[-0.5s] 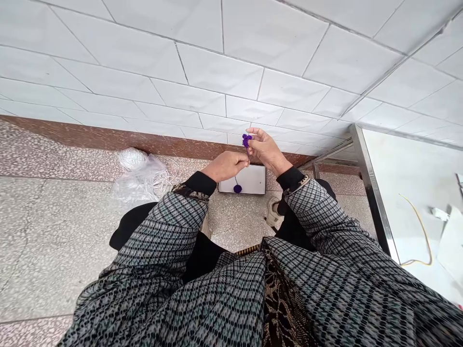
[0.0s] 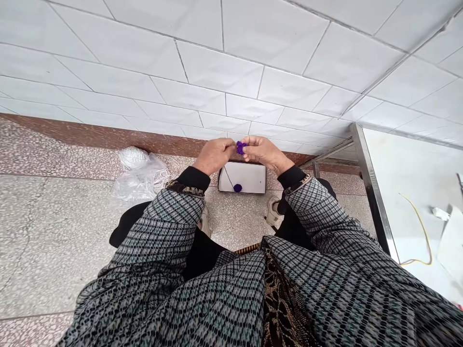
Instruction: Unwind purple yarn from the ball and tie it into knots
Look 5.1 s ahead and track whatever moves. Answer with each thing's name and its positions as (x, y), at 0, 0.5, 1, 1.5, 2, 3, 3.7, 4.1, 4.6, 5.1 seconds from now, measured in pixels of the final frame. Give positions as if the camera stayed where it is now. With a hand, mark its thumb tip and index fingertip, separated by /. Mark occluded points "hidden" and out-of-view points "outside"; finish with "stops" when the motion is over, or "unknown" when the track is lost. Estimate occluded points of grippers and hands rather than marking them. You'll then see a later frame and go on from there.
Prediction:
hand-wound purple yarn ball: (240, 147) (242, 154) (248, 138) (246, 140) (242, 157) (242, 154) (243, 153) (249, 148) (251, 138) (252, 134)
left hand: (236, 148)/(236, 154) (238, 148)/(238, 154) (249, 161)/(246, 167) (242, 149)/(239, 156) (238, 149)/(236, 155) (236, 148)/(235, 155) (237, 147)/(236, 153) (246, 158)/(243, 165) (251, 164)/(248, 170) (248, 163)/(246, 169)
right hand: (239, 150)/(241, 145) (244, 157)/(243, 152) (245, 141)/(250, 137) (243, 143)/(248, 137) (244, 162)/(240, 158) (241, 158)/(243, 152) (243, 156)/(245, 150) (248, 153)/(249, 148) (249, 142)/(254, 137) (247, 139)/(253, 135)

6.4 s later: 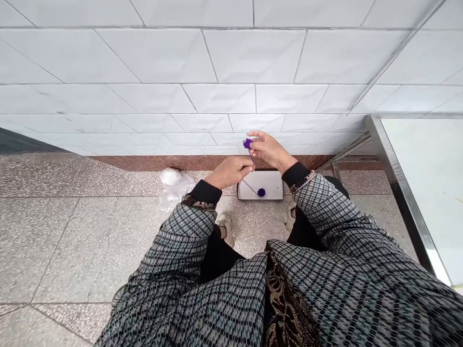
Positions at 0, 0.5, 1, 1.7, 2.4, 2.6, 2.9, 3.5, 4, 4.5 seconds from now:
hand-wound purple yarn ball: (247, 144) (252, 154) (256, 155) (259, 152) (252, 163) (252, 153) (260, 148) (261, 143) (258, 145) (256, 158)
left hand: (250, 167)/(247, 174) (248, 152)/(247, 159) (250, 157)/(247, 164) (256, 160)/(256, 167) (249, 154)/(249, 160) (250, 154)/(250, 160) (260, 168)/(259, 174) (261, 166)/(260, 172) (257, 161)/(257, 167) (250, 152)/(252, 158)
right hand: (248, 148)/(248, 139) (251, 157)/(253, 152) (253, 159)/(254, 153) (257, 157)/(258, 152) (253, 166)/(254, 159) (252, 157)/(255, 150) (258, 152)/(259, 146) (259, 149)/(262, 143) (257, 149)/(260, 143) (256, 162)/(255, 156)

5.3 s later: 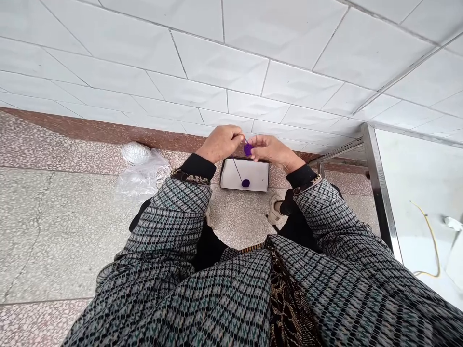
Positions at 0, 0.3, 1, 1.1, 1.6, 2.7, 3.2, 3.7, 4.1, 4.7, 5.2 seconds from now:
hand-wound purple yarn ball: (248, 149) (258, 133) (256, 143) (248, 155) (251, 156) (257, 136) (256, 134) (250, 146) (249, 155) stops
left hand: (242, 139)/(242, 146) (255, 156)/(253, 162) (251, 151)/(248, 157) (244, 143)/(243, 149) (249, 151)/(245, 157) (255, 164)/(253, 170) (252, 155)/(250, 161) (241, 139)/(241, 146) (247, 149)/(244, 154) (241, 141)/(240, 148) (241, 144)/(240, 152)
right hand: (247, 154)/(248, 147) (253, 138)/(259, 133) (250, 148)/(254, 142) (248, 156)/(249, 148) (253, 159)/(251, 151) (255, 141)/(260, 135) (250, 138)/(256, 130) (247, 150)/(250, 141) (247, 156)/(251, 148) (245, 155)/(250, 146) (248, 159)/(247, 151)

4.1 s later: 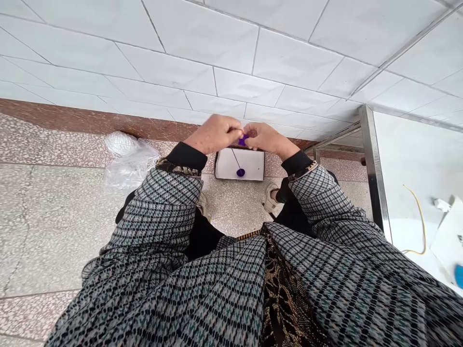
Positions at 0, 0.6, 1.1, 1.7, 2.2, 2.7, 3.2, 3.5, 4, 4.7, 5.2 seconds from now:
hand-wound purple yarn ball: (242, 141) (241, 139) (240, 141) (243, 145) (250, 132) (248, 133) (241, 152) (247, 156) (242, 172) stops
left hand: (239, 134)/(237, 140) (232, 126)/(232, 134) (232, 129)/(232, 137) (237, 133)/(237, 140) (242, 137)/(242, 144) (239, 142)/(236, 149) (242, 166)/(239, 173) (238, 163)/(235, 169) (236, 161)/(234, 167) (231, 156)/(230, 162) (238, 164)/(237, 170)
right hand: (240, 142)/(243, 133) (237, 141)/(242, 131) (241, 145)/(239, 137) (242, 146)/(243, 137) (240, 138)/(247, 129) (246, 138)/(247, 131) (241, 156)/(243, 150) (244, 161)/(246, 152) (246, 174)/(243, 166) (245, 172)/(243, 163) (247, 174)/(241, 168)

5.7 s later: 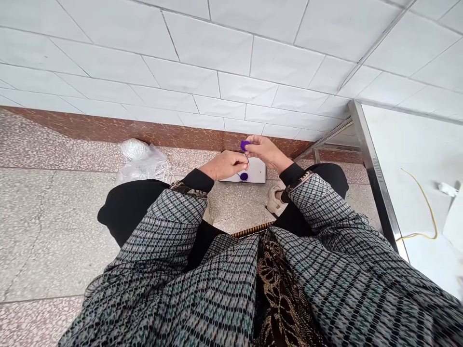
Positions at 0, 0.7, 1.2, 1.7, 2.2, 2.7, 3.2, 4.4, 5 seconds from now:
hand-wound purple yarn ball: (245, 146) (246, 144) (254, 129) (256, 125) (248, 140) (246, 137) (247, 138) (244, 141) (245, 144)
left hand: (246, 167)/(243, 173) (243, 160)/(242, 165) (242, 161)/(242, 167) (241, 159)/(240, 165) (234, 153)/(233, 159) (243, 165)/(240, 171) (243, 165)/(241, 171) stops
right hand: (242, 148)/(247, 142) (243, 149)/(247, 142) (245, 133)/(251, 130) (245, 131)/(252, 128) (241, 147)/(247, 138) (240, 142)/(247, 136) (243, 144)/(249, 138) (241, 145)/(244, 140) (245, 150)/(247, 143)

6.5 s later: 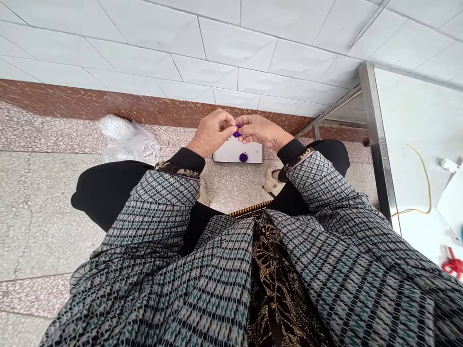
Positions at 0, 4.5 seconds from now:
hand-wound purple yarn ball: (237, 132) (265, 106)
left hand: (233, 129)/(231, 128) (161, 135)/(149, 140)
right hand: (232, 135)/(233, 128) (255, 100)/(260, 104)

